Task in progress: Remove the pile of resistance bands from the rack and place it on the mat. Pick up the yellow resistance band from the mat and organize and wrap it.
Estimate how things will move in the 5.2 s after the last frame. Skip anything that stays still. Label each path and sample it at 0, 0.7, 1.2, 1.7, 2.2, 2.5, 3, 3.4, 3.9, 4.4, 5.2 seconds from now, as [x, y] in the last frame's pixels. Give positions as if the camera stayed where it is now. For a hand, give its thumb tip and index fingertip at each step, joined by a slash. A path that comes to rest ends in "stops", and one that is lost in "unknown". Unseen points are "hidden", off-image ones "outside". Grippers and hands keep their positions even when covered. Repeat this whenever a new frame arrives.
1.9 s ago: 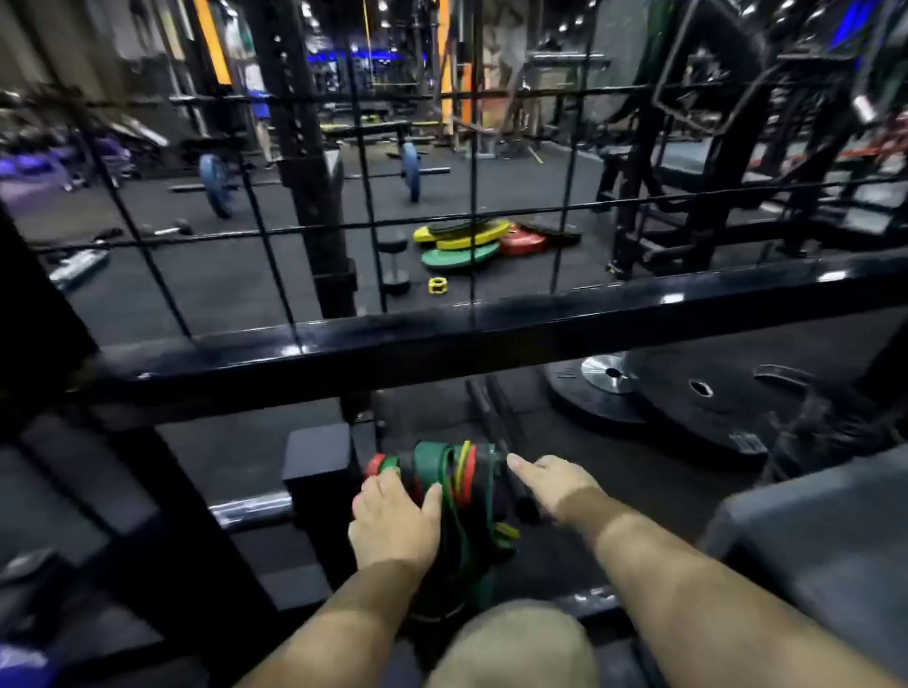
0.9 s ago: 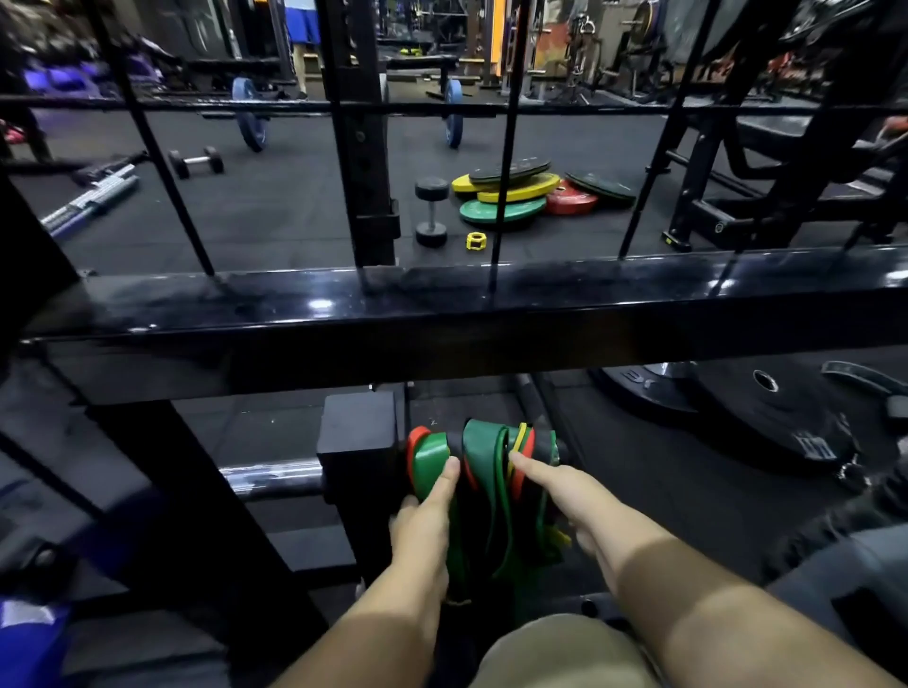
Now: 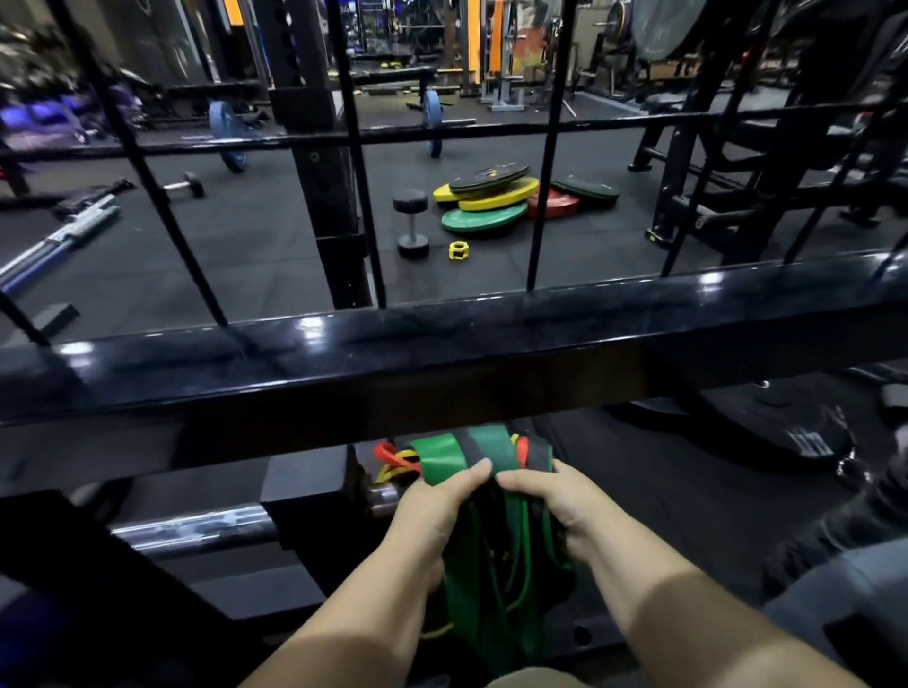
pile of multicolored resistance bands: [494, 532] [661, 515] outside hidden hidden hidden hidden hidden hidden hidden hidden
thin yellow resistance band: [397, 465] [553, 444] [750, 472] outside hidden hidden hidden hidden outside outside hidden
left hand: [494, 469]/[496, 466] [681, 469]/[675, 455] outside unknown
right hand: [496, 487]/[493, 470] [685, 482]/[662, 465] outside unknown

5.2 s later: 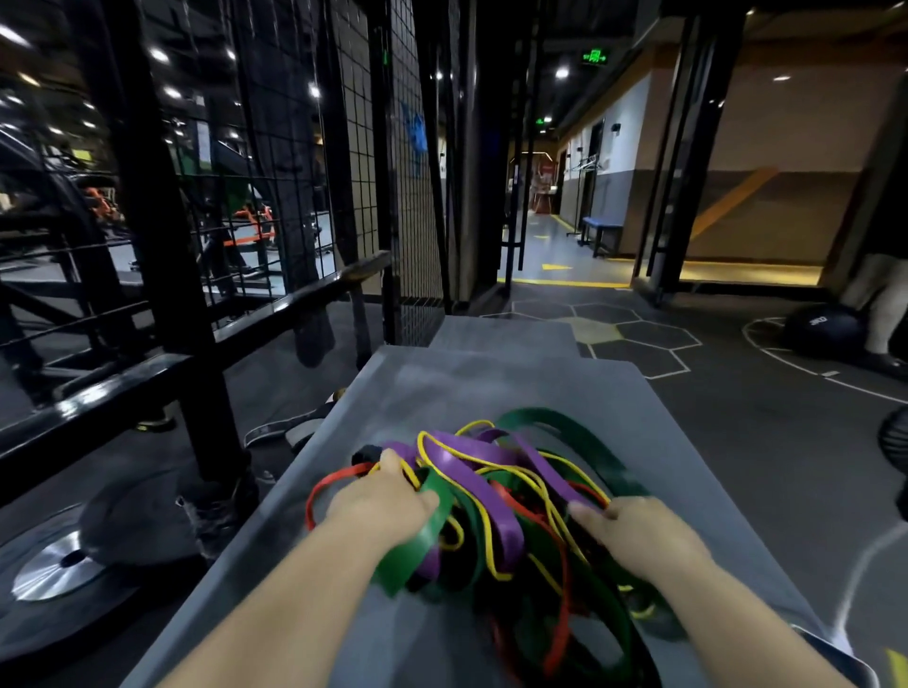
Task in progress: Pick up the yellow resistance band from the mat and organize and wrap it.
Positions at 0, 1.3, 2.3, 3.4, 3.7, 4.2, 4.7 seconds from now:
pile of multicolored resistance bands: [504, 518] [510, 488] [515, 531] [483, 510] [480, 519] [495, 549] [495, 549]
thin yellow resistance band: [497, 482] [506, 466] [492, 480] [469, 494] [481, 498] [438, 428] [502, 407]
left hand: [431, 486]/[393, 469] [392, 434]/[407, 386] [483, 574]/[485, 487] [439, 520]/[383, 454] [428, 542]/[388, 484] [406, 412]/[406, 429] [480, 339]/[484, 350]
right hand: [569, 499]/[608, 538] [646, 403]/[657, 397] [597, 524]/[628, 455] [507, 474]/[500, 459] [481, 508]/[502, 502] [443, 445]/[466, 459] [488, 387]/[502, 424]

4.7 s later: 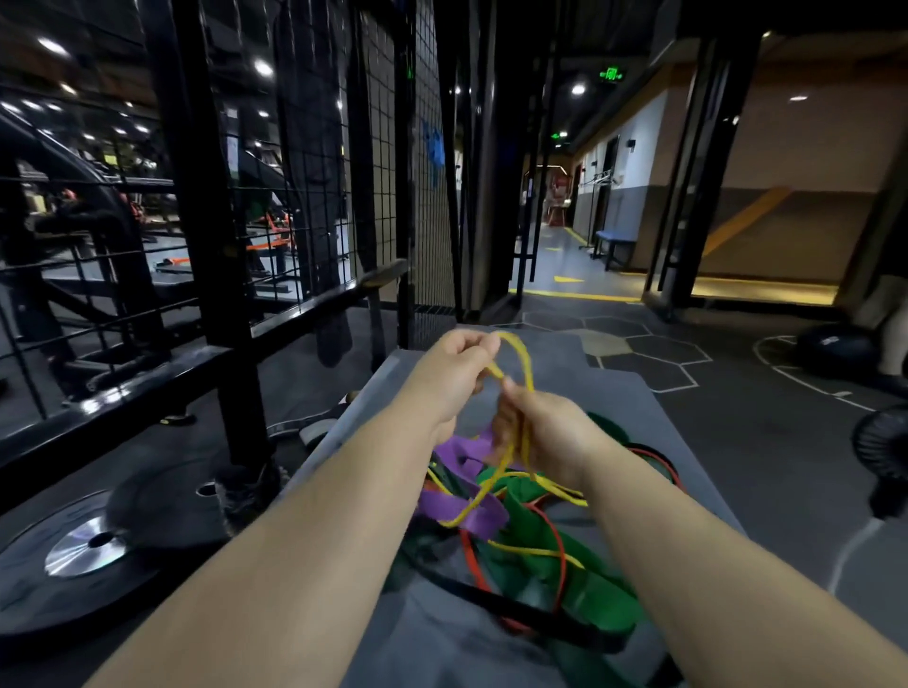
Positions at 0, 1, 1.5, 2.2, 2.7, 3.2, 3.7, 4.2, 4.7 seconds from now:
thin yellow resistance band: [511, 397] [575, 376] [530, 337] [540, 327] [508, 362] [504, 367] [572, 290] [558, 341] [562, 322]
left hand: [493, 337]/[496, 346] [476, 329]/[473, 357] [500, 258]/[496, 294] [491, 286]/[482, 315] [513, 295]/[508, 309] [529, 256]/[514, 291] [520, 346]/[530, 401] [474, 263]/[472, 287] [503, 387]/[502, 417]
right hand: [499, 380]/[510, 412] [634, 325]/[628, 344] [525, 366]/[534, 407] [580, 328]/[552, 277] [485, 355]/[493, 307] [478, 333]/[484, 358] [597, 184]/[586, 219] [525, 286]/[539, 300] [523, 265]/[534, 302]

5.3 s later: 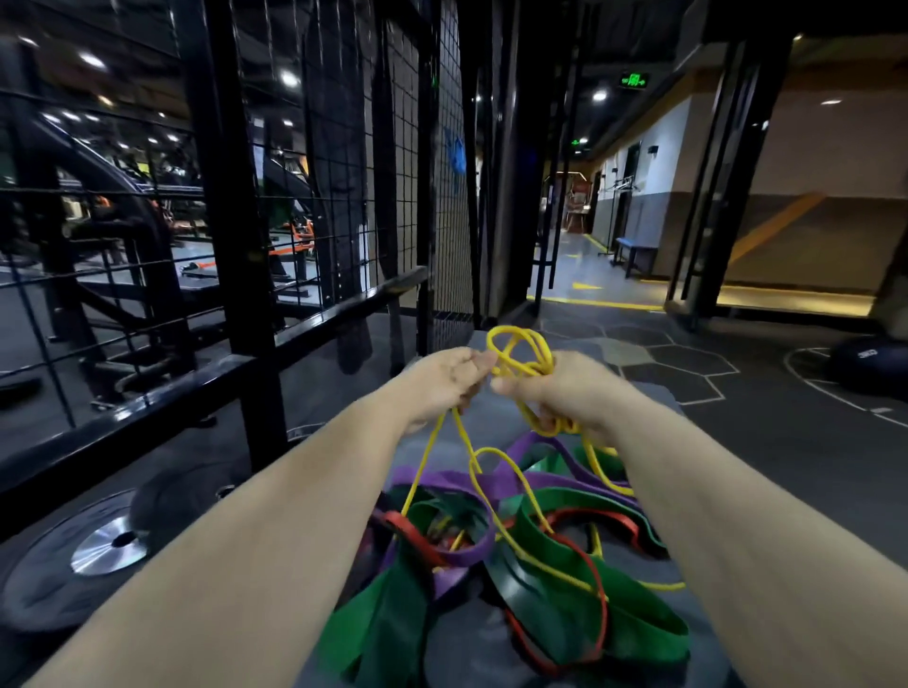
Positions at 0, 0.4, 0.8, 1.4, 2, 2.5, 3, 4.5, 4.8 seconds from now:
pile of multicolored resistance bands: [504, 546] [504, 546] [504, 546] [443, 550] [459, 525] [481, 418] [505, 484] [550, 514] [550, 514]
thin yellow resistance band: [525, 390] [522, 419] [478, 436] [428, 495] [489, 472] [542, 335] [630, 323] [667, 298] [629, 325]
left hand: [494, 352]/[486, 377] [466, 421]/[463, 415] [379, 543]/[346, 556] [388, 542]/[376, 547] [424, 499]/[426, 464] [438, 328]/[455, 300] [424, 334]/[427, 336] [445, 262]/[448, 239] [476, 277]/[473, 265]
right hand: [487, 387]/[528, 396] [483, 395]/[510, 404] [448, 435]/[468, 432] [402, 522]/[432, 504] [465, 475]/[480, 479] [512, 354]/[538, 347] [615, 272]/[637, 278] [680, 193]/[716, 206] [621, 257]/[653, 268]

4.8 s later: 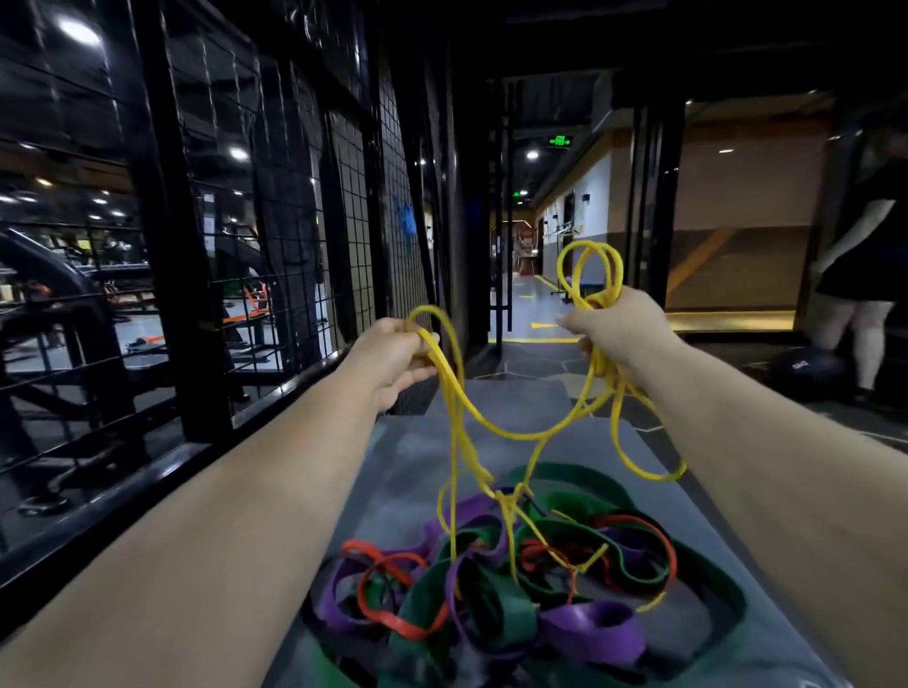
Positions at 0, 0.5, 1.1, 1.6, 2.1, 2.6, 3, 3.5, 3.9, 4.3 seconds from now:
thin yellow resistance band: [575, 376] [542, 379] [531, 364] [566, 353] [626, 281] [614, 380] [576, 330] [586, 312] [586, 324] [577, 288]
left hand: [430, 342]/[427, 332] [470, 303]/[474, 298] [510, 260]/[517, 264] [536, 277]/[528, 267] [588, 452]/[596, 486] [534, 395]/[528, 401] [553, 240]/[538, 247] [527, 252]/[536, 234] [526, 272]/[520, 290] [537, 193]/[514, 208]
right hand: [559, 315]/[587, 324] [501, 314]/[551, 323] [487, 314]/[505, 330] [554, 314]/[556, 311] [623, 183]/[642, 179] [571, 344]/[601, 326] [527, 305]/[549, 312] [554, 281]/[572, 285] [561, 296]/[576, 288] [547, 257]/[551, 259]

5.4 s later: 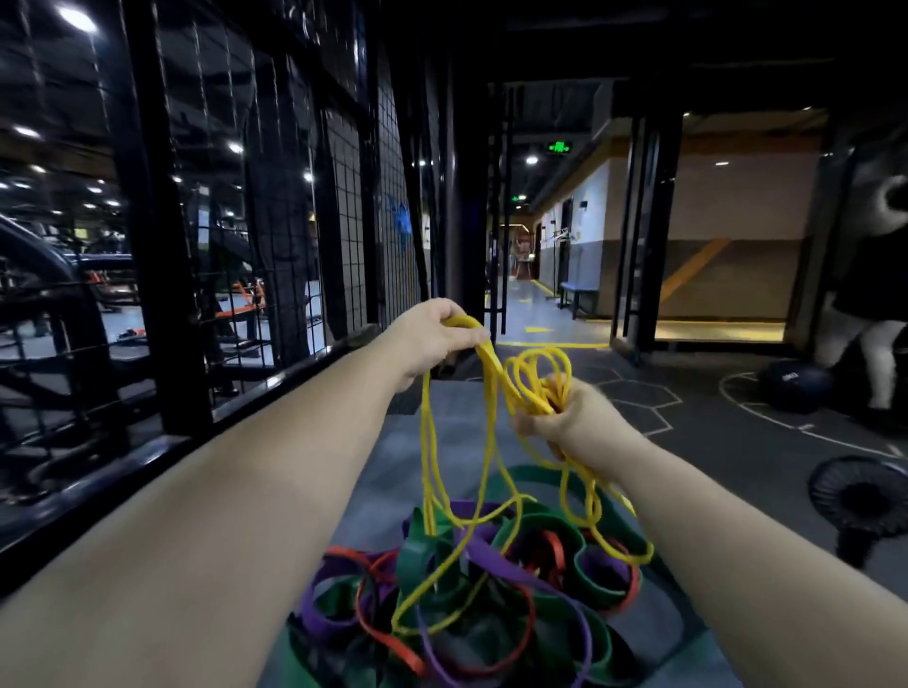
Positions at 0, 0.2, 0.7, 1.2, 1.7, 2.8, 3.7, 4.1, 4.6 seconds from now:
pile of multicolored resistance bands: [475, 589] [475, 589] [475, 589] [473, 629] [473, 612] [462, 615] [468, 610] [469, 607] [474, 625]
thin yellow resistance band: [532, 418] [518, 462] [560, 544] [587, 580] [586, 590] [585, 597] [569, 615] [548, 624] [578, 607]
left hand: [490, 334]/[471, 333] [496, 372]/[479, 356] [403, 393]/[380, 406] [483, 585]/[480, 577] [451, 683]/[435, 656] [502, 680]/[536, 667] outside/[533, 675] [557, 686]/[522, 630] [477, 594]/[458, 604]
right hand: [508, 421]/[529, 412] [491, 468]/[512, 463] [575, 568]/[592, 567] [575, 580]/[595, 587] [574, 586]/[601, 589] [572, 585]/[585, 593] [536, 597]/[551, 610] [504, 625]/[515, 614] [560, 601]/[576, 570]

